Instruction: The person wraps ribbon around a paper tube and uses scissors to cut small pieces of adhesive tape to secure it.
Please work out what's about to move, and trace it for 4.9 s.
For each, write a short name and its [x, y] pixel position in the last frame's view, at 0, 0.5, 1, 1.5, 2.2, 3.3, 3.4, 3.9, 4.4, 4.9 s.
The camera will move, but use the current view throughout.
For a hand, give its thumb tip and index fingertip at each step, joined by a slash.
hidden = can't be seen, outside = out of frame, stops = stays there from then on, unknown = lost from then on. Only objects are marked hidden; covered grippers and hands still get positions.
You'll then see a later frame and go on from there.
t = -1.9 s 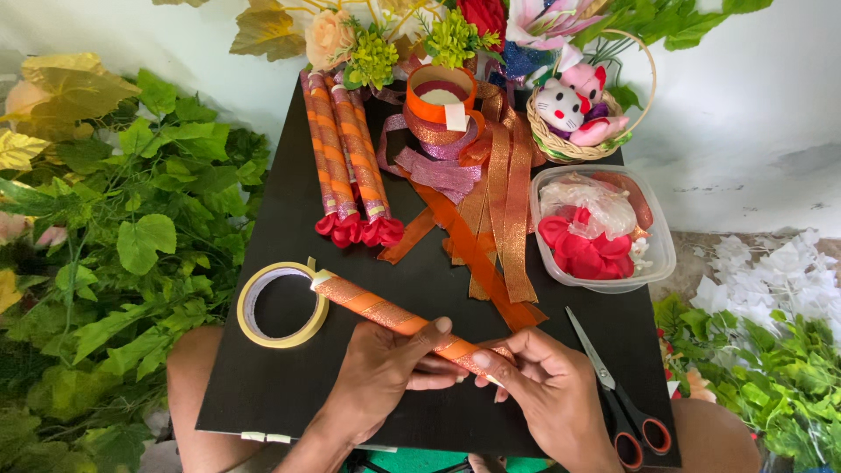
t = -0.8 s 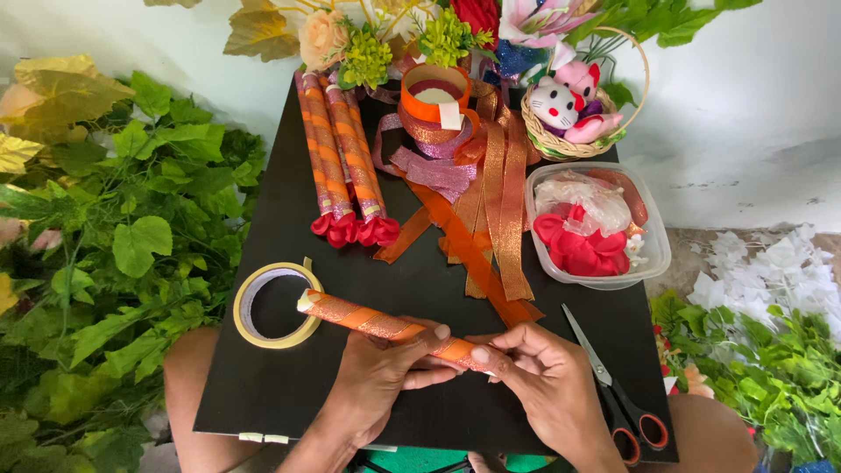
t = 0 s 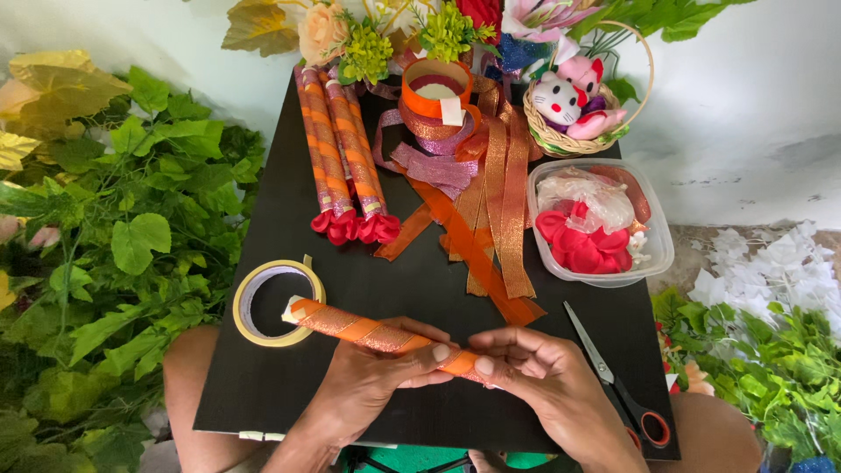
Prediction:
orange ribbon-wrapped paper tube: [393, 342] [387, 340] [367, 354] [374, 370] [365, 385] [315, 383] [306, 377] [270, 386] [247, 401] [279, 399]
small piece of tape: [276, 436] [276, 436] [276, 436] hidden hidden hidden hidden [282, 435] [269, 448] [396, 422]
left hand: [442, 354]/[448, 341] [436, 353]/[440, 340] [460, 410]/[457, 335] [452, 386]/[385, 395] [444, 399]/[387, 415] [415, 377]/[344, 403] [399, 365]/[354, 398] [344, 370]/[341, 387] [335, 379]/[310, 415] [369, 379]/[292, 393]
right hand: [477, 367]/[466, 344] [467, 365]/[464, 375] [458, 379]/[450, 375] [452, 380]/[444, 376] [453, 394]/[435, 385] [471, 370]/[465, 374] [435, 427]/[443, 463] [296, 434]/[300, 438] [290, 435]/[286, 458] [421, 421]/[426, 433]

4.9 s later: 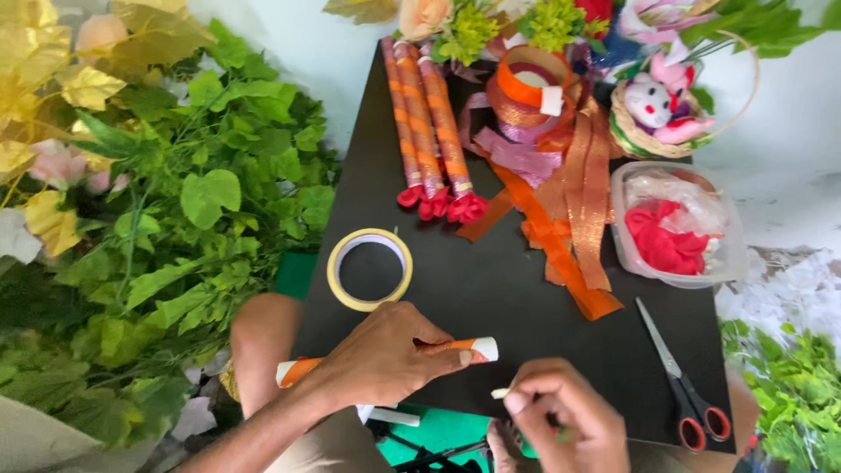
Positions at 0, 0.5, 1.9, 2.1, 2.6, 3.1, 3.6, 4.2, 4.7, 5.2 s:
orange ribbon-wrapped paper tube: [388, 361] [456, 360] [463, 362] [462, 362] [466, 365] [500, 335] [577, 266] [575, 248] [571, 243] [498, 276]
roll of yellow adhesive tape: [369, 269] [369, 269] [369, 269] [369, 269] [369, 269] [369, 269] [369, 269] [381, 268] [416, 414] [361, 461]
small piece of tape: [501, 393] [546, 356] [551, 353] [560, 354] [562, 369] [591, 384] hidden hidden hidden hidden
left hand: [469, 351]/[405, 356] [513, 354]/[457, 367] [522, 352]/[460, 356] [513, 352]/[463, 370] [519, 368]/[467, 385] [543, 375]/[497, 369] [429, 279]/[394, 220] [415, 298]/[389, 221] [389, 420]/[325, 318] outside/[371, 409]
right hand: [511, 396]/[515, 408] [532, 362]/[534, 368] [521, 371]/[516, 338] [528, 372]/[519, 331] [525, 400]/[519, 313] [550, 385]/[545, 362] [600, 348]/[599, 329] [587, 314]/[608, 293] [587, 313]/[609, 298] [394, 407]/[387, 410]

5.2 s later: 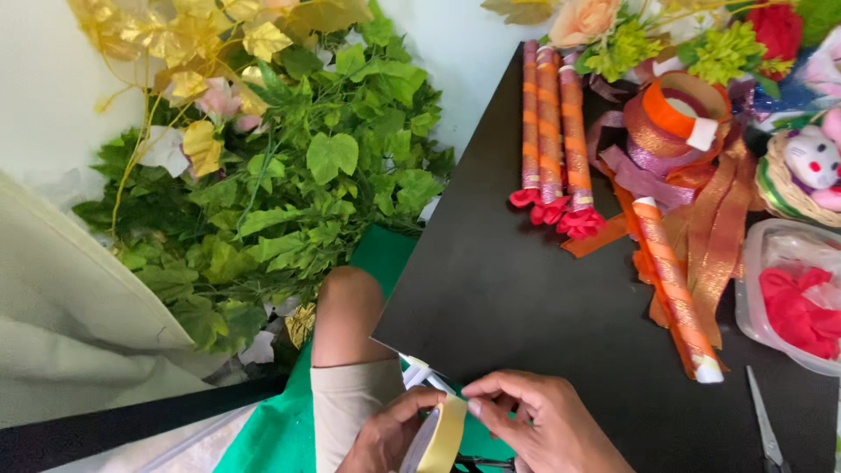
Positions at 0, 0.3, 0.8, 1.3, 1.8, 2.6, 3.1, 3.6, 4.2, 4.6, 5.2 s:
roll of yellow adhesive tape: [435, 443] [416, 452] [418, 455] [411, 440] [410, 439] [411, 440] [413, 435] [413, 437] [412, 440] [412, 443] outside
left hand: outside/[448, 398] outside/[438, 407] outside/[438, 407] [424, 461]/[441, 399] [418, 455]/[437, 404] [423, 453]/[437, 399] [423, 453]/[440, 403] [428, 456]/[437, 401] [426, 459]/[433, 397] [429, 458]/[436, 400] [422, 471]/[430, 433]
right hand: [475, 404]/[465, 404] [458, 415]/[454, 417] [457, 411]/[462, 424] [449, 403]/[456, 408] [447, 403]/[454, 408] [446, 403]/[455, 405] [450, 400]/[457, 406] [444, 390]/[452, 398] [452, 388]/[474, 403] [441, 388]/[467, 406] [441, 387]/[475, 403]

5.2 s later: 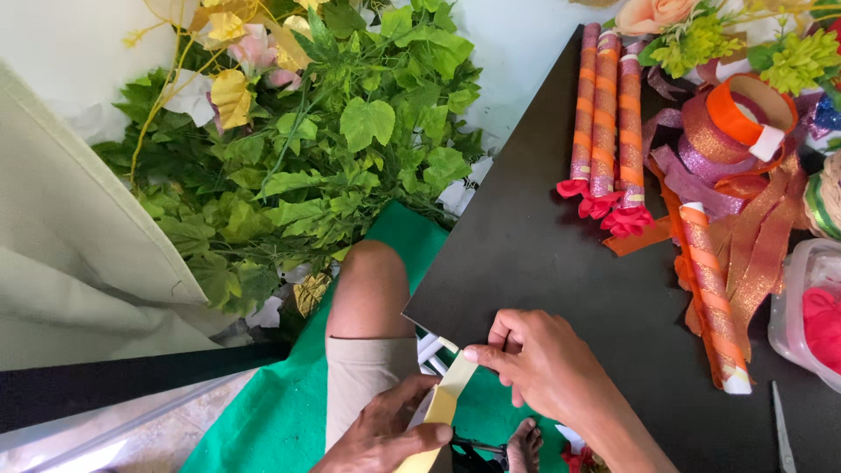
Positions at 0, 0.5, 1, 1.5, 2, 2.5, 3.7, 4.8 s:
roll of yellow adhesive tape: [424, 439] [413, 450] [400, 465] outside outside [422, 458] [374, 422] [446, 419]
scissors with black and red handles: [784, 449] [784, 449] [784, 449] [784, 449] [784, 449] [784, 449] [687, 407] [549, 456]
left hand: [448, 430]/[453, 395] [431, 459]/[439, 411] [422, 472]/[432, 439] outside/[423, 456] outside/[428, 459] [449, 412]/[454, 378] [384, 371]/[392, 386] [467, 367]/[467, 387]
right hand: [470, 351]/[504, 368] [466, 355]/[501, 369] [468, 354]/[503, 370] [467, 352]/[502, 367] [466, 352]/[501, 369] [468, 353]/[504, 368] [691, 453]/[710, 443] [518, 453]/[522, 457]

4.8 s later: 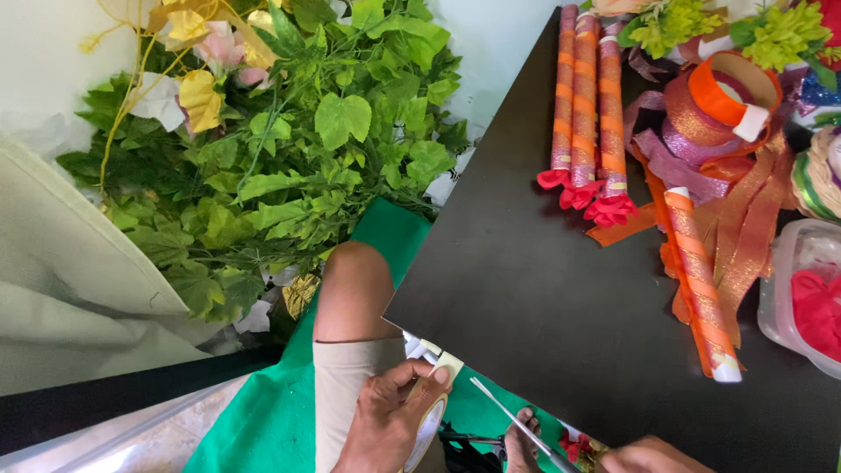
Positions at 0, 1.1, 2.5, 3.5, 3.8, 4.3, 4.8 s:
roll of yellow adhesive tape: [426, 428] [429, 426] [450, 430] [450, 438] stops
scissors with black and red handles: [545, 447] [518, 413] [474, 340] [555, 436] [576, 465] [558, 433] [554, 427]
left hand: [446, 373]/[448, 393] [453, 379]/[452, 395] [480, 389]/[476, 406] stops
right hand: [514, 445]/[519, 448] [545, 452]/[596, 467] [514, 381]/[530, 373] outside outside outside outside/[638, 472]

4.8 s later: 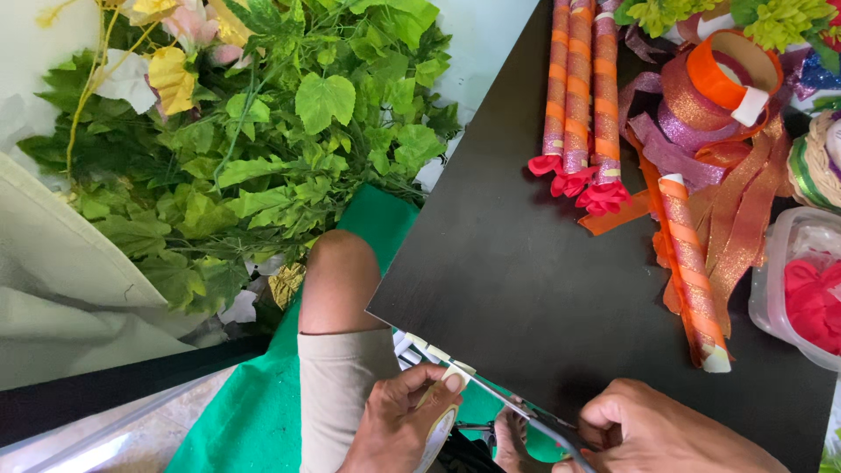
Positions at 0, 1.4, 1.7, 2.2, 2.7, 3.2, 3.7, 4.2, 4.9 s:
roll of yellow adhesive tape: [438, 431] [461, 444] [462, 445] [460, 451] [463, 453] [463, 451] [462, 455] [468, 468] [491, 458]
scissors with black and red handles: [534, 420] [478, 340] [479, 342] [567, 452] [573, 456] [556, 438] [557, 442] [580, 429] [510, 357]
left hand: [460, 383]/[461, 394] [490, 392]/[490, 407] [490, 394]/[493, 401] [485, 397]/[487, 406] [483, 396]/[487, 415] [483, 395]/[487, 417] [481, 397]/[485, 416] [488, 418]/[493, 433] [508, 404]/[518, 418]
right hand: [546, 464]/[619, 462] [516, 379]/[540, 377] [513, 380]/[539, 377] outside outside outside outside outside [544, 401]/[569, 399]

